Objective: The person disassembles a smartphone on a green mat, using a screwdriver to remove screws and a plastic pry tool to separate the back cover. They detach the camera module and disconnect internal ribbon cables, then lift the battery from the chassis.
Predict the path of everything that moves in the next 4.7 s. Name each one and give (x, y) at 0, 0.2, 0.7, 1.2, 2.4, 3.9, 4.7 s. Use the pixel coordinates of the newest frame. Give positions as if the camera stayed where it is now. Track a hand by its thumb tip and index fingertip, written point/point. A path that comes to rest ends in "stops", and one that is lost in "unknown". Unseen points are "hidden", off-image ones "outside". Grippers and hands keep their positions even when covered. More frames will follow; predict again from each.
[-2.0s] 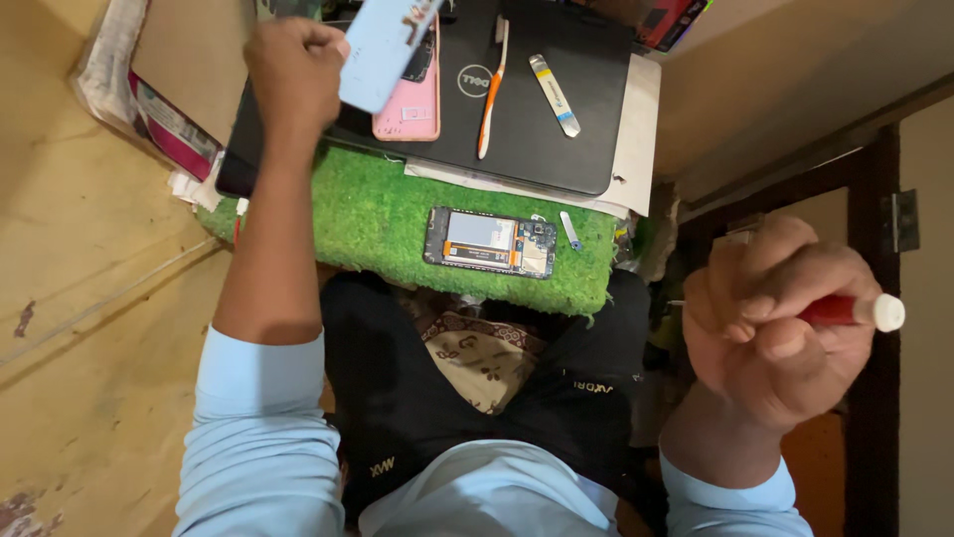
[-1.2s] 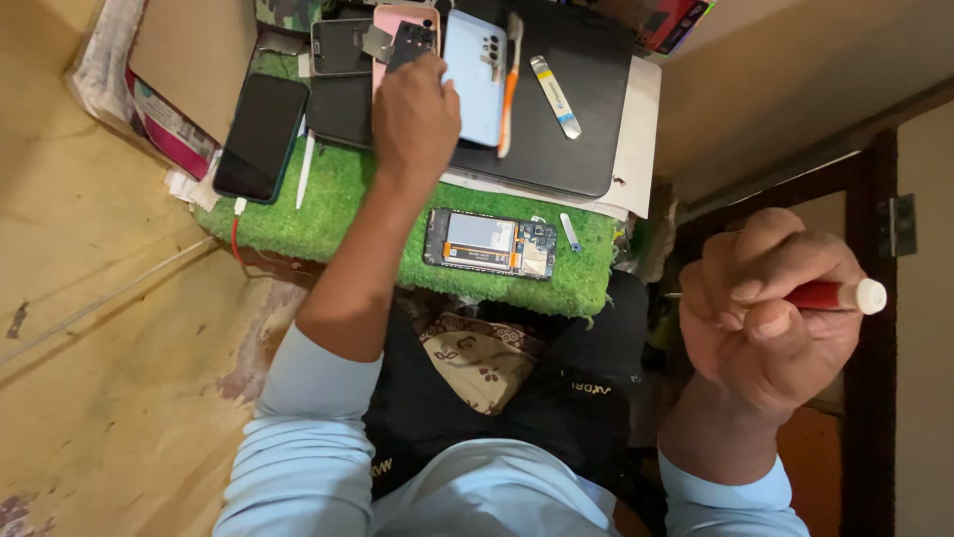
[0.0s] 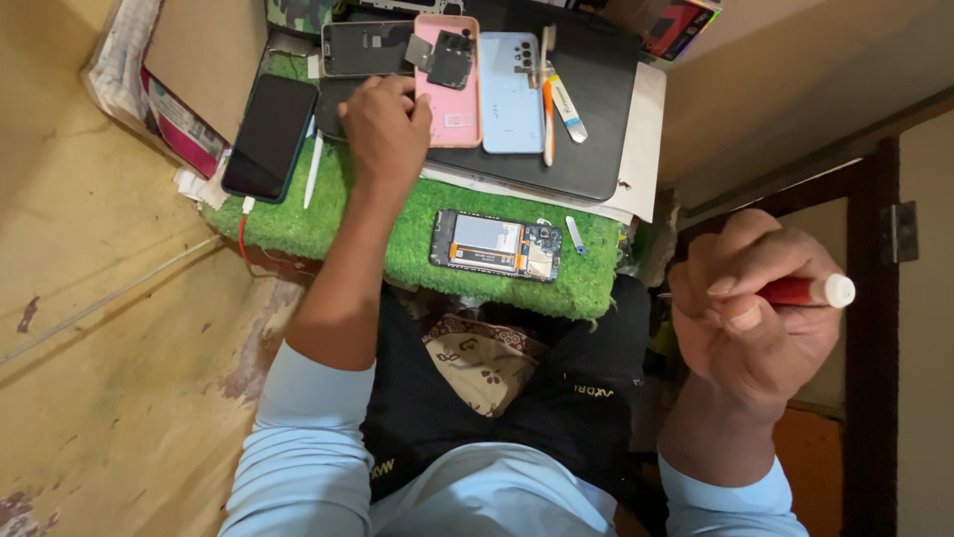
opened smartphone with exposed battery: (495, 245) (495, 245) (495, 245) (495, 245) (495, 243) (512, 249) (515, 250)
red screwdriver with white cap: (790, 291) (791, 292) (789, 291) (766, 288) (620, 244) (503, 208) (514, 203)
light blue phone back cover: (511, 92) (531, 97) (544, 106) stops
pink phone case: (449, 82) (468, 85) (481, 98) stops
orange and white toothbrush: (547, 97) (568, 101) (581, 111) stops
dark phone display panel with silver rim: (370, 48) (370, 48) (388, 48) (367, 55) (372, 87) stops
black motherboard cover plate: (447, 58) (471, 63) (485, 74) stops
small black bottom speaker cover: (443, 239) (443, 239) (443, 239) (443, 239) (442, 235) (469, 243) (461, 242)
left hand: (426, 98)/(419, 90) (446, 95)/(439, 86) (395, 69)/(380, 48) (391, 79)/(375, 88) (462, 301)/(460, 215) (500, 300)/(489, 217) (490, 300)/(478, 219)
right hand: (747, 305)/(726, 299) (749, 305)/(724, 298) (743, 306)/(724, 297) (719, 304)/(707, 295) (642, 247)/(670, 218) (545, 235)/(534, 223) (603, 261)/(602, 238)

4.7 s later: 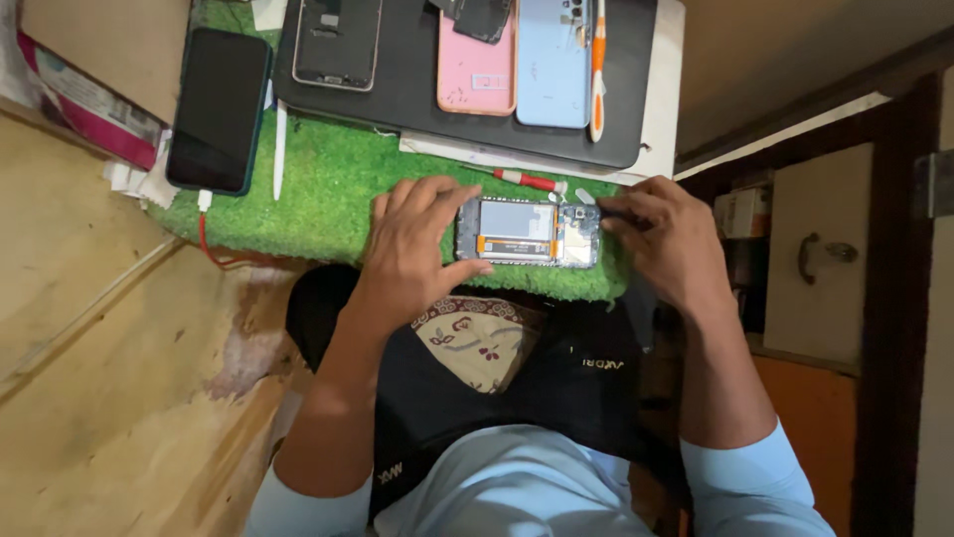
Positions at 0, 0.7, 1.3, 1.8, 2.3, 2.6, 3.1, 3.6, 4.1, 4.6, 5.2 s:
opened smartphone with exposed battery: (528, 233) (529, 229) (515, 228) (507, 228) (507, 227) (504, 227) (510, 224) (527, 205) (515, 218) (532, 251) (534, 250)
small pry tool with blue end: (589, 200) (608, 201) (525, 211) (507, 192) (506, 192) (509, 189) (505, 189) (556, 171) (571, 185) (587, 199) (584, 223)
small black bottom speaker cover: (467, 230) (467, 227) (468, 228) (472, 228) (476, 225) (475, 227) (477, 225) (484, 194) (502, 160) (537, 208) (539, 221)
orange ribbon cable with black label: (517, 249) (517, 249) (517, 249) (517, 249) (517, 249) (517, 249) (517, 249) (523, 229) hidden hidden hidden
left hand: (490, 275)/(471, 187) (477, 274)/(473, 178) (490, 271)/(476, 179) (495, 266)/(483, 180) (503, 265)/(486, 177) (504, 263)/(489, 178) (501, 258)/(485, 174) (514, 228)/(496, 146) (511, 181)/(513, 157) (527, 222)/(533, 209) (524, 252)/(519, 234)
right hand: (608, 224)/(605, 199) (633, 208)/(628, 201) (531, 220)/(529, 201) (526, 201)/(519, 194) (523, 197)/(520, 193) (528, 191)/(524, 195) (521, 188)/(522, 187) (572, 163)/(574, 161) (567, 186)/(565, 181) (605, 201)/(601, 188) (599, 221)/(591, 216)

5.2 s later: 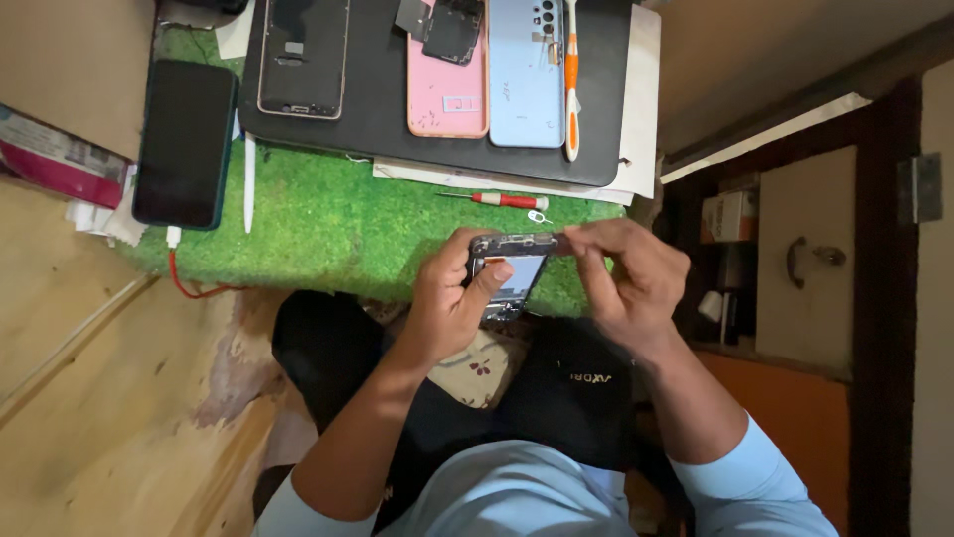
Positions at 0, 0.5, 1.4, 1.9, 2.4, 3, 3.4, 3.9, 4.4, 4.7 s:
opened smartphone with exposed battery: (514, 273) (517, 285) (525, 285) (526, 279) (522, 284) (514, 289) (507, 290) (515, 286) (524, 297) (526, 303)
small pry tool with blue end: (568, 239) (563, 253) hidden hidden (559, 241) (557, 237) (550, 232) (556, 236) (592, 261) (593, 276)
small black bottom speaker cover: (517, 245) (518, 261) (526, 268) (528, 254) (530, 250) (528, 245) (522, 239) (524, 246) (527, 292) (529, 300)
left hand: (510, 267)/(505, 248) (514, 279)/(505, 262) (527, 285)/(510, 270) (528, 271)/(514, 263) (529, 266)/(512, 259) (531, 256)/(512, 247) (527, 250)/(512, 246) (525, 260)/(511, 255) (532, 309)/(521, 287) (535, 317)/(523, 294)
right hand: (584, 234)/(575, 229) (581, 244)/(571, 245) (585, 260)/(576, 251) (587, 249)/(567, 238) (568, 237)/(562, 231) (568, 235)/(559, 236) (567, 236)/(554, 227) (566, 240)/(560, 228) (578, 271)/(577, 258) (585, 277)/(577, 270)

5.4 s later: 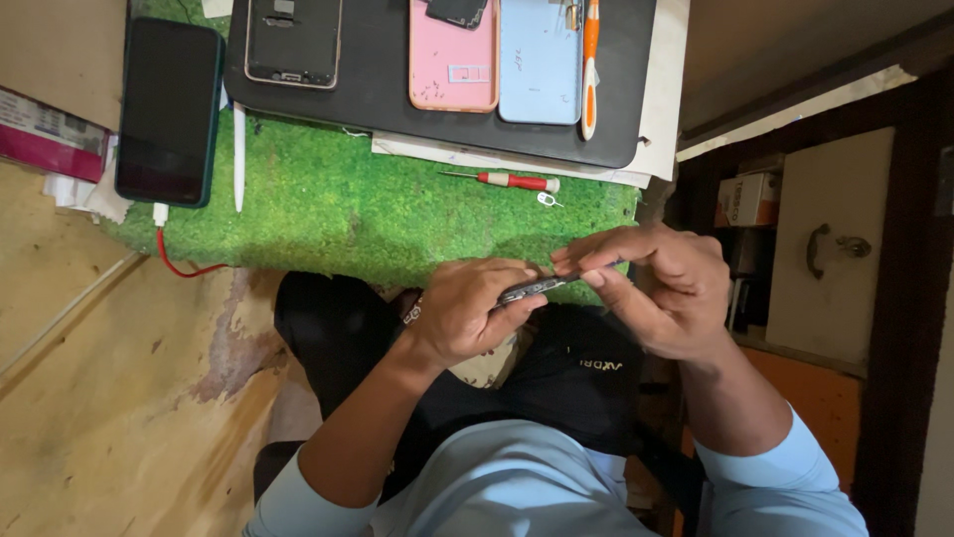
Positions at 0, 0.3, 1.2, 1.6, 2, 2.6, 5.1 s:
opened smartphone with exposed battery: (535, 288) (535, 288) (535, 273) (521, 273) (518, 274) (512, 269) (421, 200)
small pry tool with blue end: (604, 267) (603, 269) (592, 231) (571, 209) (589, 187) hidden hidden
small black bottom speaker cover: (535, 286) (534, 287) (538, 264) (533, 230) (530, 223) (525, 226) (518, 226)
left hand: (544, 306)/(528, 279) (546, 306)/(531, 280) (542, 282)/(527, 261) (531, 244)/(519, 198) (526, 232)/(519, 199) (516, 225)/(507, 196) unknown
right hand: (591, 267)/(590, 260) (592, 270)/(590, 266) (580, 245)/(575, 238) (564, 218)/(560, 214) (583, 190)/(584, 183) (559, 222)/(575, 227) (541, 234)/(546, 211)

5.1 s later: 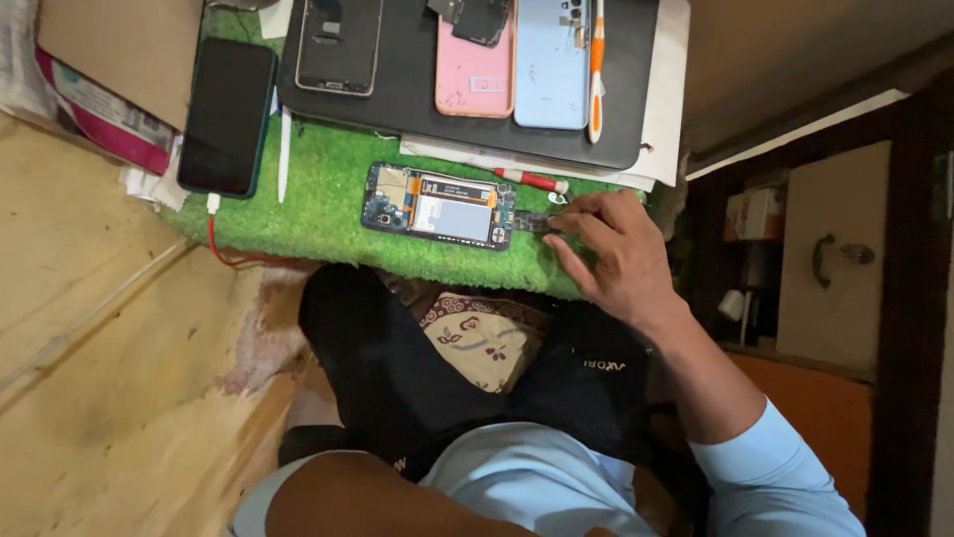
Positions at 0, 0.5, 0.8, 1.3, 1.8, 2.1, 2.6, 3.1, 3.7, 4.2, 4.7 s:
opened smartphone with exposed battery: (438, 206) (438, 206) (446, 203) (447, 201) (478, 187) (493, 176) (492, 218) (463, 201) (521, 221) (540, 216) (526, 225)
orange ribbon cable with black label: (455, 189) (455, 189) (462, 186) (462, 184) (495, 173) (515, 167) (516, 204) (499, 201) (532, 241) (536, 246) (541, 252)
right hand: (553, 241)/(557, 219) (500, 258)/(525, 167) (490, 261)/(515, 159) (495, 257)/(518, 152) (511, 242)/(577, 147) (521, 248)/(623, 156) (508, 299)/(659, 186) (493, 321)/(566, 199) (554, 209)/(559, 193) (559, 212)/(568, 201) (561, 226)/(571, 222)

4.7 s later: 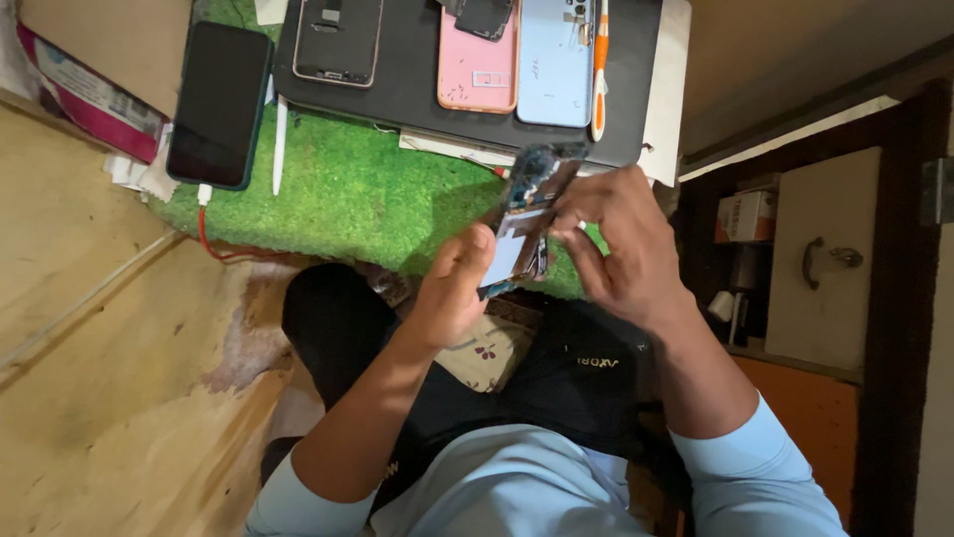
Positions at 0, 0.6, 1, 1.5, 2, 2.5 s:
opened smartphone with exposed battery: (525, 224) (479, 181) (482, 182) (511, 198) (524, 204) (523, 201)
orange ribbon cable with black label: (540, 251) (526, 305) (514, 312) (522, 325) (532, 341) (536, 333)
left hand: (478, 228)/(532, 230) (417, 185)/(514, 170) (475, 214)/(507, 169) (533, 264)/(510, 181) (537, 275)/(511, 189) (538, 283)/(511, 177)
right hand: (559, 225)/(569, 221) (523, 294)/(521, 284) (517, 307)/(509, 299) (556, 242)/(565, 214) (559, 231)/(557, 230) (566, 223)/(557, 219)

